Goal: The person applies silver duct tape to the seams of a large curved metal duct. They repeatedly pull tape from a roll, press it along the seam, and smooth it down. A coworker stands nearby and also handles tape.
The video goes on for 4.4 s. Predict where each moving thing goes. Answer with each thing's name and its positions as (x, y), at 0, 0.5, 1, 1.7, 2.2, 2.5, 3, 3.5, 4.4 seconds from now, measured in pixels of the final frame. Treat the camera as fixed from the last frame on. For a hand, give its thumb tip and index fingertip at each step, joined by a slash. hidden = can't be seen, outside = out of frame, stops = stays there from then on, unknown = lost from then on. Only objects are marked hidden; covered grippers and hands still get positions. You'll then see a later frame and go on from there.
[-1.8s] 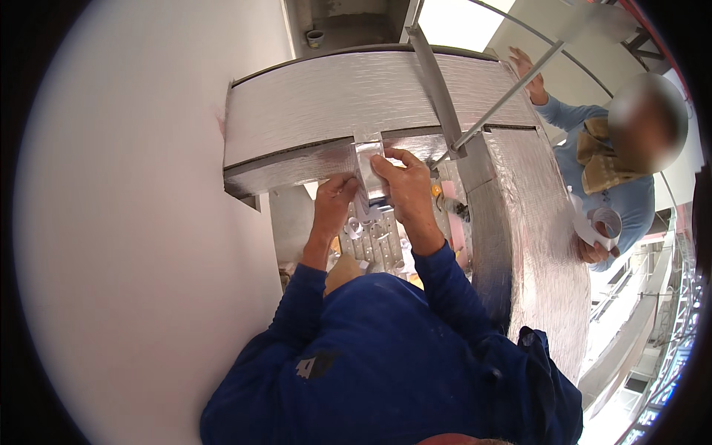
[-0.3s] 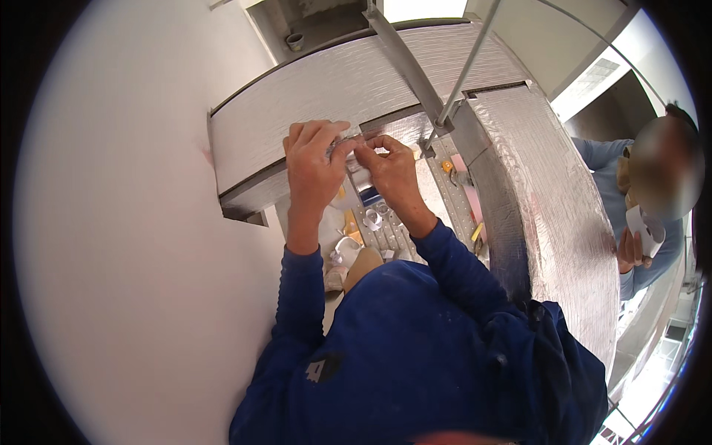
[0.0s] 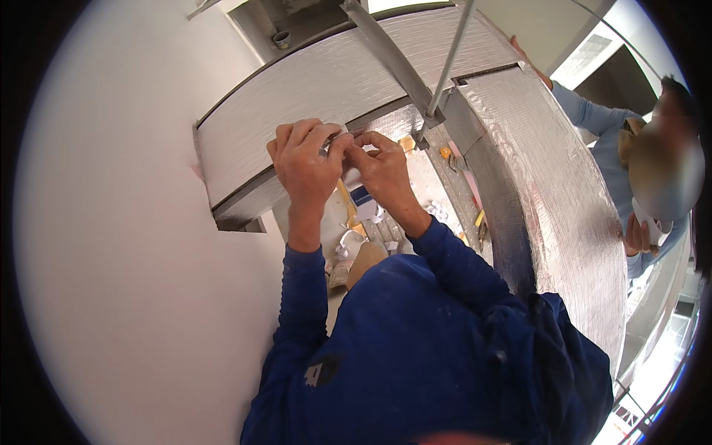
roll of silver foil tape: (358, 190) (354, 185) (353, 187) (365, 202) (361, 200) (371, 198) (373, 199) (381, 191) (389, 174)
left hand: (344, 137)/(336, 131) (345, 136)/(335, 132) (342, 137)/(334, 133) (335, 141)/(326, 131) (327, 140)/(319, 132) (320, 144)/(316, 130) (335, 134)/(330, 127) (349, 135)/(338, 120) (379, 164)/(366, 133)
right hand: (348, 146)/(349, 150) (347, 149)/(346, 151) (349, 154)/(350, 155) (357, 174)/(358, 176) (355, 171)/(360, 172) (367, 172)/(369, 172) (368, 170)/(372, 170) (380, 166)/(382, 168) (396, 156)/(401, 139)

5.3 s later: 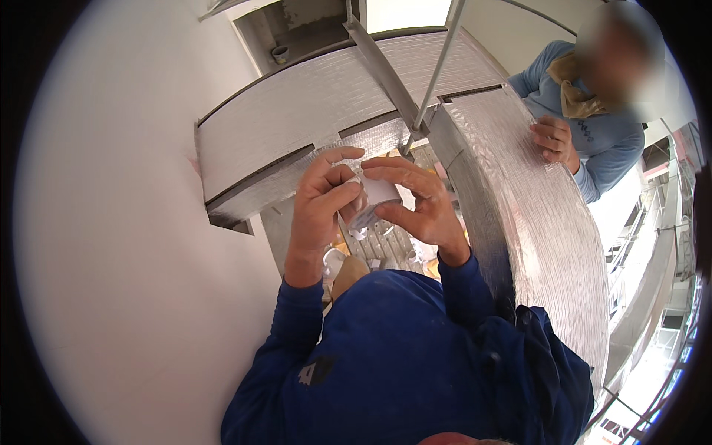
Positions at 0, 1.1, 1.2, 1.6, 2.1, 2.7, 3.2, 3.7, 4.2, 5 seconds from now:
roll of silver foil tape: (376, 200) (389, 215) (387, 216) (390, 213) (392, 217) (393, 214) (391, 216) (394, 213) (388, 196) (346, 208)
white tape backing paper: hidden hidden hidden hidden hidden hidden hidden hidden (386, 237) (335, 248)
left hand: (354, 185)/(358, 153) (371, 198)/(374, 191) (369, 197)/(374, 190) (373, 195)/(374, 186) (379, 196)/(380, 187) (380, 196)/(381, 186) (378, 193)/(376, 192) (380, 193)/(383, 184) (355, 184)/(348, 153) (324, 182)/(322, 171)
right hand: (379, 216)/(369, 176) (408, 200)/(390, 185) (405, 200)/(389, 184) (404, 198)/(391, 182) (402, 192)/(388, 180) (402, 189)/(387, 177) (397, 191)/(382, 180) (404, 185)/(388, 177) (404, 159)/(382, 158) (344, 175)/(332, 175)

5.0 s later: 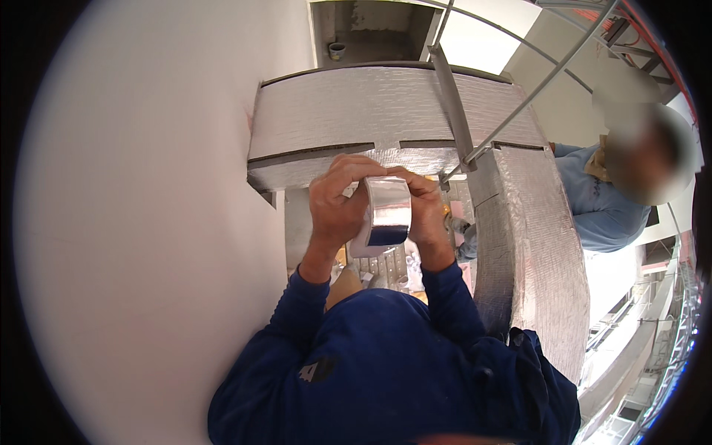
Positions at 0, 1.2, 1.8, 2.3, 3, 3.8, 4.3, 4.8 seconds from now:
roll of silver foil tape: (388, 210) (332, 208) (297, 202) (291, 200) stops
white tape backing paper: (365, 244) (318, 243) (296, 232) (289, 228) (286, 229) stops
left hand: (376, 181)/(380, 169) (314, 185)/(319, 179) (292, 182)/(295, 173) (283, 183)/(290, 172) (271, 190)/(290, 176) stops
right hand: (395, 180)/(383, 177) (319, 174)/(327, 172) (279, 156)/(285, 156) (271, 147)/(276, 148) (271, 150)/(276, 151) (270, 153)/(277, 148) (264, 153)/(277, 147) (276, 154)/(288, 142)

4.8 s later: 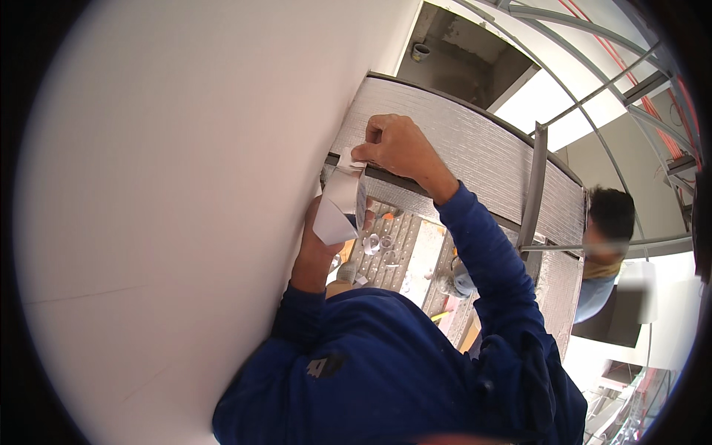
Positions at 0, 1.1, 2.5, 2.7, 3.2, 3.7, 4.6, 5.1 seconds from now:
roll of silver foil tape: (348, 201) (346, 205) (345, 216) (345, 215) (346, 222) (347, 224) (349, 222) (351, 216)
white tape backing paper: (332, 224) (330, 225) (325, 235) (326, 236) (326, 241) (327, 242) (332, 238) (334, 231)
left hand: (336, 183)/(355, 180) (332, 185)/(355, 184) (337, 197)/(353, 186) (334, 199)/(351, 188) (339, 202)/(356, 194) (335, 203)/(355, 200) (329, 201)/(351, 198) (322, 195)/(340, 187)
right hand: (357, 155)/(373, 148) (372, 181)/(367, 155) (358, 171)/(348, 161) (358, 169)/(346, 158) (359, 167)/(346, 156) (372, 173)/(346, 155) (348, 175)/(347, 157) (346, 171)/(349, 159)

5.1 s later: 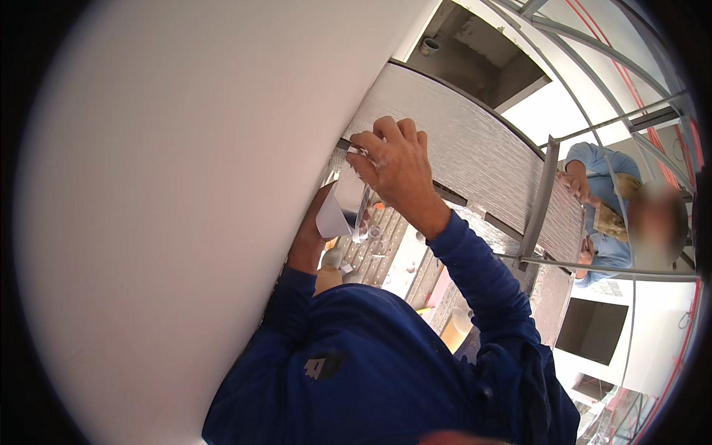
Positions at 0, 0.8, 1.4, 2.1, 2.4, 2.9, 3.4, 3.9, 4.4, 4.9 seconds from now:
roll of silver foil tape: (352, 205) (351, 198) (351, 198) (351, 204) (349, 205) (349, 208) (357, 219) (408, 232) (455, 268) (467, 293)
white tape backing paper: (332, 219) (334, 215) (334, 216) (334, 221) (333, 221) (331, 228) (338, 236) (378, 253) (419, 284) (459, 316)
left hand: (324, 180)/(342, 173) (336, 179)/(356, 175) (349, 181)/(360, 178) (325, 174)/(335, 170) (324, 174)/(335, 170) (326, 178)/(339, 176) (357, 197)/(373, 201) (425, 227)/(430, 218) (454, 249)/(461, 240) (460, 294)/(479, 247)
right hand: (355, 159)/(360, 146) (357, 160)/(359, 141) (363, 163)/(368, 147) (352, 154)/(362, 148) (372, 163)/(370, 148) (370, 166)/(368, 147) (394, 167)/(396, 152) (458, 247)/(467, 227) (464, 291)/(484, 248) (494, 301)/(499, 265)

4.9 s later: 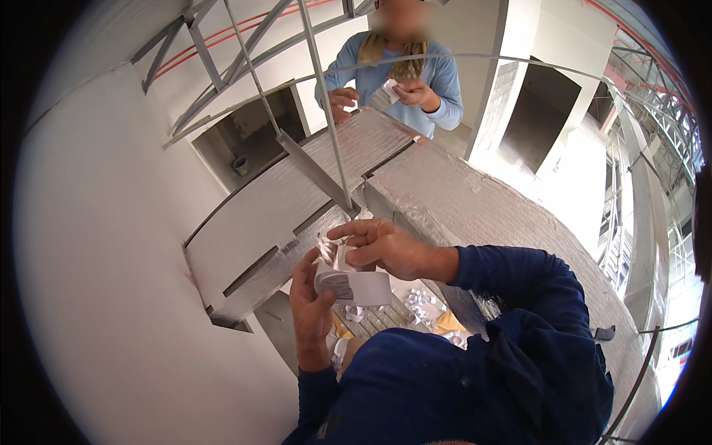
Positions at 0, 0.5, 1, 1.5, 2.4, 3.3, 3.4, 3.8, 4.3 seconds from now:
roll of silver foil tape: (339, 278) (360, 273) (366, 271) (367, 270) (363, 238) (356, 260) stops
white tape backing paper: (367, 289) (349, 303) (339, 300) (345, 303) (342, 298) hidden hidden hidden hidden
left hand: (333, 286)/(315, 250) (308, 285)/(319, 255) (317, 270)/(324, 269) (328, 273)/(331, 276) (338, 287)/(338, 284) (326, 249)/(335, 252) (327, 249)/(335, 253) (328, 250)/(339, 256) (326, 251)/(338, 258)
right hand: (349, 259)/(329, 240) (354, 247)/(334, 233) (357, 251)/(341, 241) (354, 264)/(347, 255) (361, 225)/(355, 214) (353, 258)/(346, 242) stops

